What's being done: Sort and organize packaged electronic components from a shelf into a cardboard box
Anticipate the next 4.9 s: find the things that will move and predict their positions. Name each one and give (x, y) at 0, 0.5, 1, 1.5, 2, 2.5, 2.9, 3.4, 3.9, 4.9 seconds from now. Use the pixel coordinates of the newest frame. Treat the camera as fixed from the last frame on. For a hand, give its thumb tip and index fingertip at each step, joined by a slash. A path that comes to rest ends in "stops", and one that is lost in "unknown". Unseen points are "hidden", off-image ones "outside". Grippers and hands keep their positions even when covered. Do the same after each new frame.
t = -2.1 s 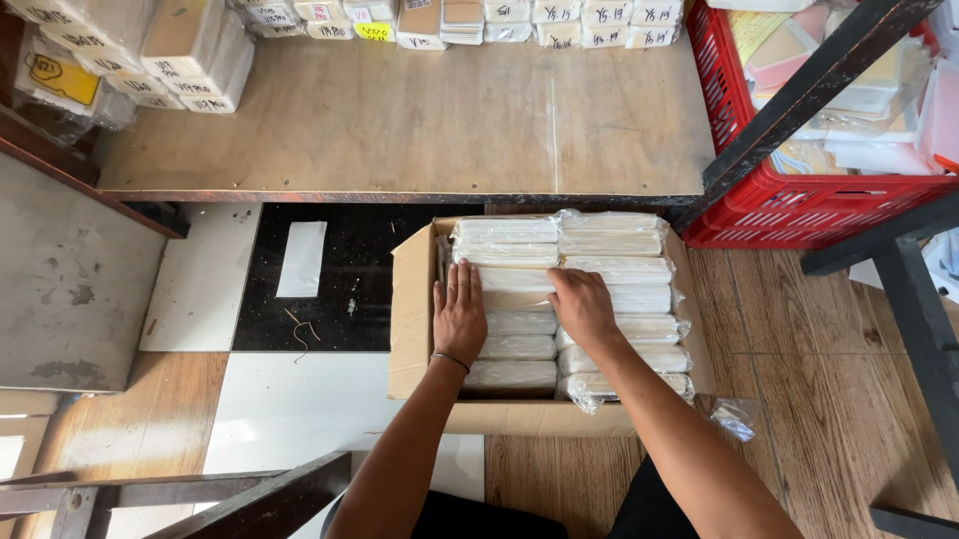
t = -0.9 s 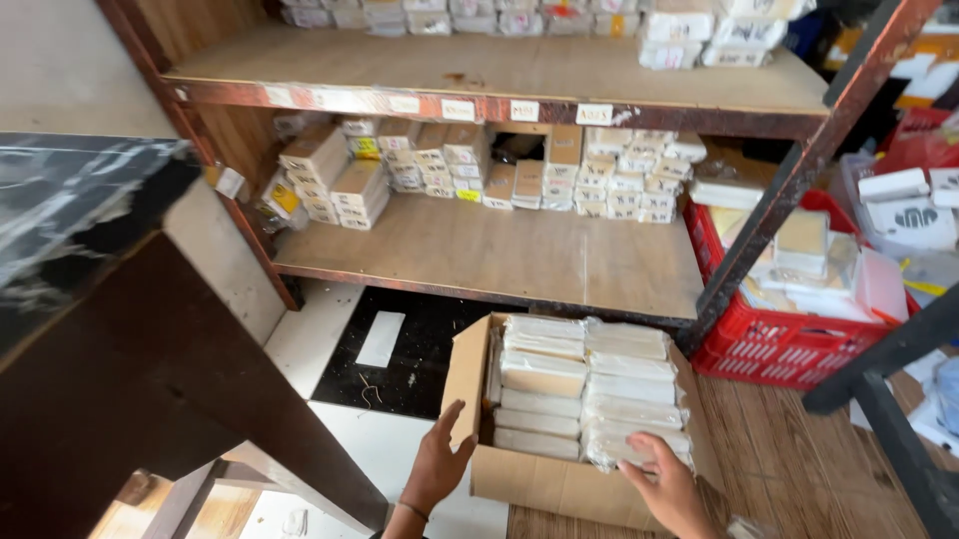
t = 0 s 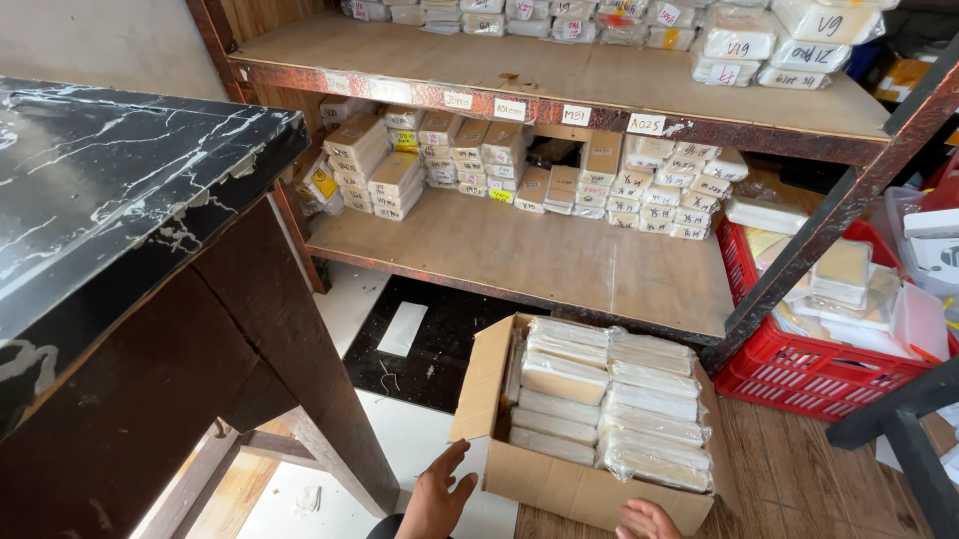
plastic-wrapped V17 Pro pack with tan face: (396, 172) (396, 172) (396, 172) (396, 172) (396, 172) (396, 172) (396, 172) (404, 170) (407, 174) (438, 199)
plastic-wrapped V17 Pro pack with tan face: (393, 199) (393, 199) (393, 199) (393, 199) (393, 199) (393, 199) (393, 199) (405, 196) (410, 199) (441, 223)
plastic-wrapped V17 Pro pack with tan face: (394, 211) (394, 211) (394, 211) (394, 211) (394, 211) (394, 211) (394, 211) (403, 208) (410, 213) (443, 242)
left hand: (473, 480)/(462, 447) (469, 467)/(457, 434) (480, 397)/(459, 371) (443, 282)/(418, 275) (429, 250)/(405, 239) (416, 218)/(386, 209) (408, 209)/(375, 197) (407, 211)/(378, 197) (412, 217)/(393, 205) (440, 249)/(426, 238)
right hand: (620, 537)/(630, 505) (610, 524)/(616, 494) (539, 427)/(547, 400) (469, 305)/(481, 283) (440, 264)/(450, 248) (419, 228)/(429, 215) (412, 215)/(415, 198) (410, 209)/(418, 196) (414, 205)/(424, 197) (450, 240)/(459, 230)

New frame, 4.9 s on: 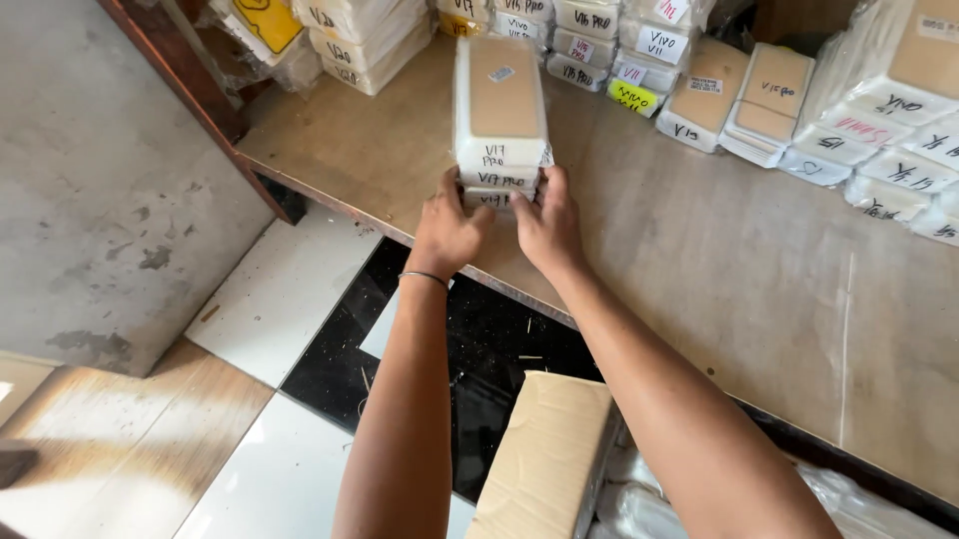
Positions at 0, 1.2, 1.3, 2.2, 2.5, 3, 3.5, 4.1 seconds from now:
plastic-wrapped V17 Pro pack with tan face: (501, 100) (544, 259) (551, 264) (559, 240) (568, 242) (602, 349) hidden hidden
plastic-wrapped V17 Pro pack with tan face: (499, 177) (519, 308) (522, 317) (543, 333) stops
plastic-wrapped V17 Pro pack with tan face: (494, 199) (514, 304) (516, 309) (505, 311) stops
left hand: (486, 212)/(461, 175) (482, 313)/(466, 255) (491, 302)/(455, 241) (520, 220)/(497, 181) (521, 234)/(497, 195) (542, 322)/(508, 257) outside/(552, 466) unknown
right hand: (511, 192)/(534, 169) (539, 323)/(565, 275) (559, 312)/(591, 258) (554, 240)/(578, 208) (556, 249)/(576, 218) (582, 318)/(598, 273) outside/(700, 538) outside

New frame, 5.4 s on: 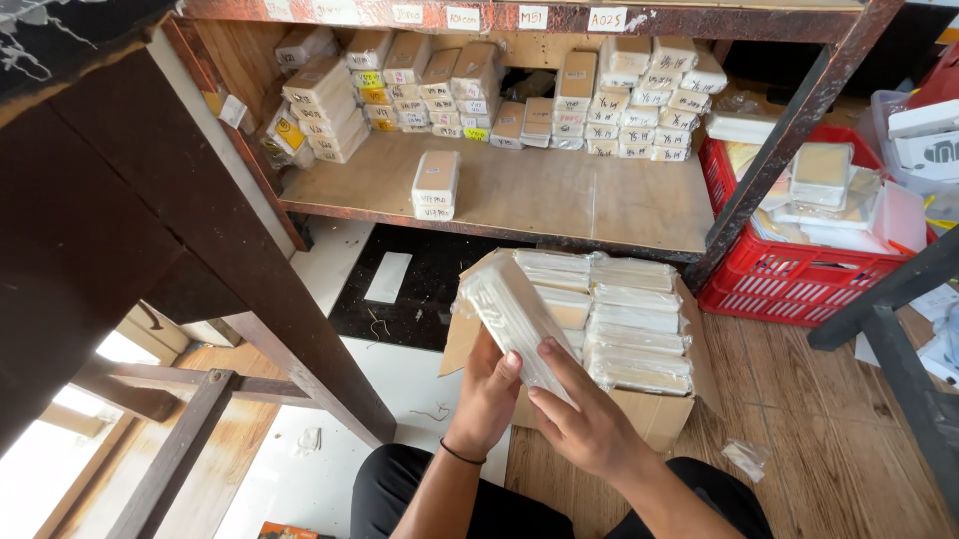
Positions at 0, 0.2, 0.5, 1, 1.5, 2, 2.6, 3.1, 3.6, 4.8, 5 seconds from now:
plastic-wrapped V17 Pro pack with tan face: (521, 326) (519, 339) (521, 344) (533, 355) (585, 356) (579, 375) (570, 374) (582, 415) (581, 474) (563, 338) (557, 318)
left hand: (517, 356)/(521, 312) (515, 352)/(514, 321) (524, 364)/(518, 323) (531, 383)/(528, 341) (456, 370)/(478, 320) (522, 393)/(514, 358) (506, 388)/(507, 365) (515, 431)/(517, 376) (492, 457)/(522, 419) (513, 351)/(520, 341) (514, 330)/(520, 322)
right hand: (534, 398)/(534, 389) (537, 422)/(533, 411) (600, 378)/(614, 344) (600, 382)/(577, 360) (650, 368)/(661, 337) (637, 375)/(647, 336) (656, 382)/(648, 348) (659, 395)/(605, 405) (641, 468)/(631, 430) (606, 367)/(594, 336) (597, 342)/(588, 319)

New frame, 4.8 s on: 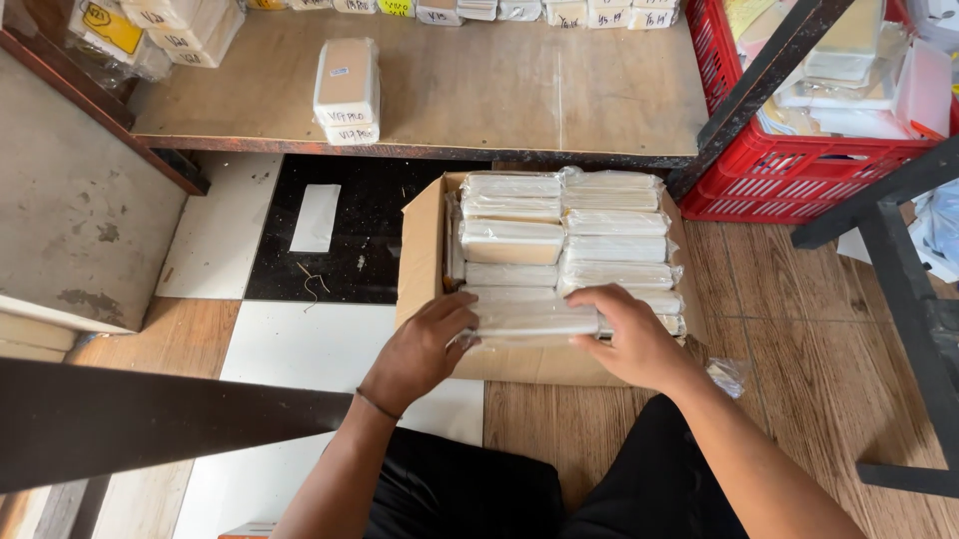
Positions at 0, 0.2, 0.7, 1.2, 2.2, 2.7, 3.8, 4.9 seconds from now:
plastic-wrapped V17 Pro pack with tan face: (532, 314) (521, 281) (509, 239) (505, 238) (509, 243) stops
left hand: (468, 337)/(476, 325) (468, 299)/(474, 289) (465, 258)/(467, 248) (469, 254)/(473, 246) (467, 262)/(475, 245) (469, 277)/(479, 247) (409, 303)/(386, 268) (313, 94)/(294, 90)
right hand: (587, 337)/(570, 301) (572, 300)/(560, 274) (547, 262)/(535, 240) (547, 259)/(538, 238) (548, 259)/(548, 246) (549, 271)/(550, 250) (505, 314)/(516, 275) (385, 108)/(398, 99)

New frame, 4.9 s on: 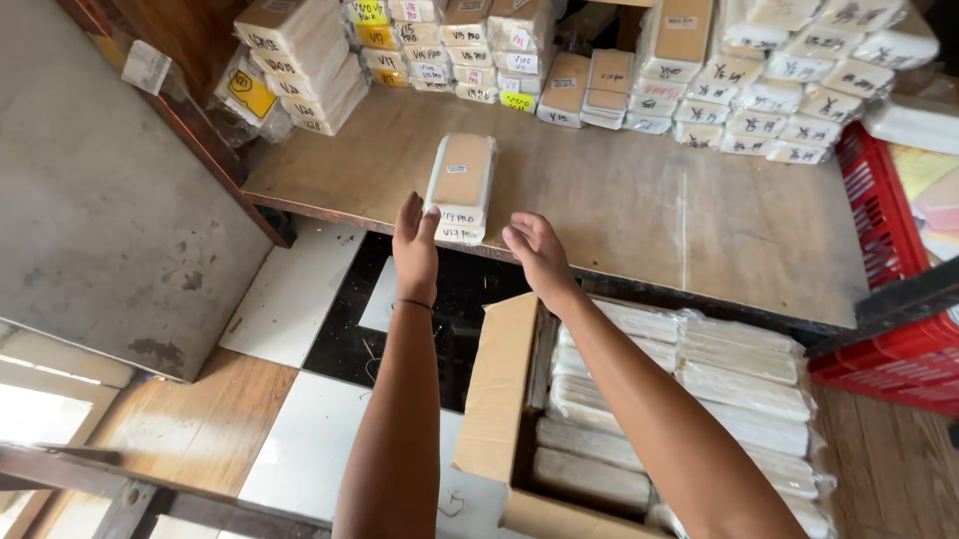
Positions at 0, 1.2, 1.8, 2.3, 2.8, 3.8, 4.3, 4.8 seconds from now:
plastic-wrapped V17 Pro pack with tan face: (462, 177) (466, 164) (470, 188) (520, 270) (575, 421) outside outside outside
left hand: (437, 207)/(414, 194) (450, 187)/(435, 173) (462, 217)/(441, 199) (506, 312)/(479, 280) (561, 490)/(521, 432) outside outside outside
right hand: (505, 228)/(515, 215) (474, 194)/(489, 176) (488, 225)/(503, 205) (547, 313)/(557, 286) (608, 480)/(625, 439) outside outside outside

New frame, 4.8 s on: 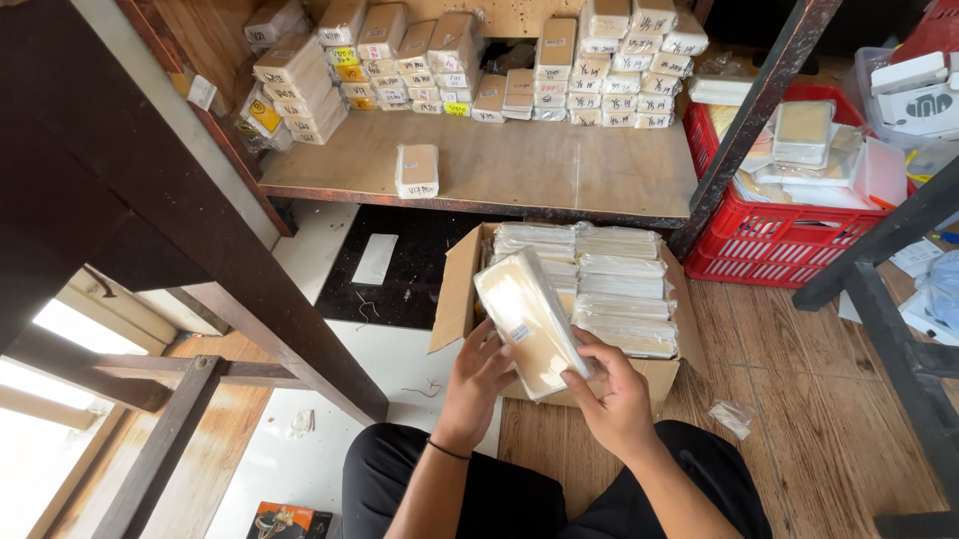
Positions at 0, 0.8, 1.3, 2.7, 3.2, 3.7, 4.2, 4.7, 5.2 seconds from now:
plastic-wrapped V17 Pro pack with tan face: (532, 323) (500, 335) (514, 337) (554, 350) (552, 345) (563, 327) (563, 324) (563, 336) (562, 347)
left hand: (508, 351)/(499, 320) (491, 330)/(500, 313) (509, 351)/(502, 317) (497, 346)/(511, 345) (499, 338)/(509, 335) (517, 354)/(509, 303) (509, 354)/(505, 300) (506, 360)/(508, 306) (505, 365)/(507, 340)
right hand: (565, 379)/(576, 355) (561, 383)/(570, 338) (588, 336)/(556, 339) (611, 333)/(617, 304) (616, 336)/(618, 313) (615, 359)/(633, 295) (616, 364)/(631, 304) (623, 370)/(631, 315) (663, 309)/(612, 314)

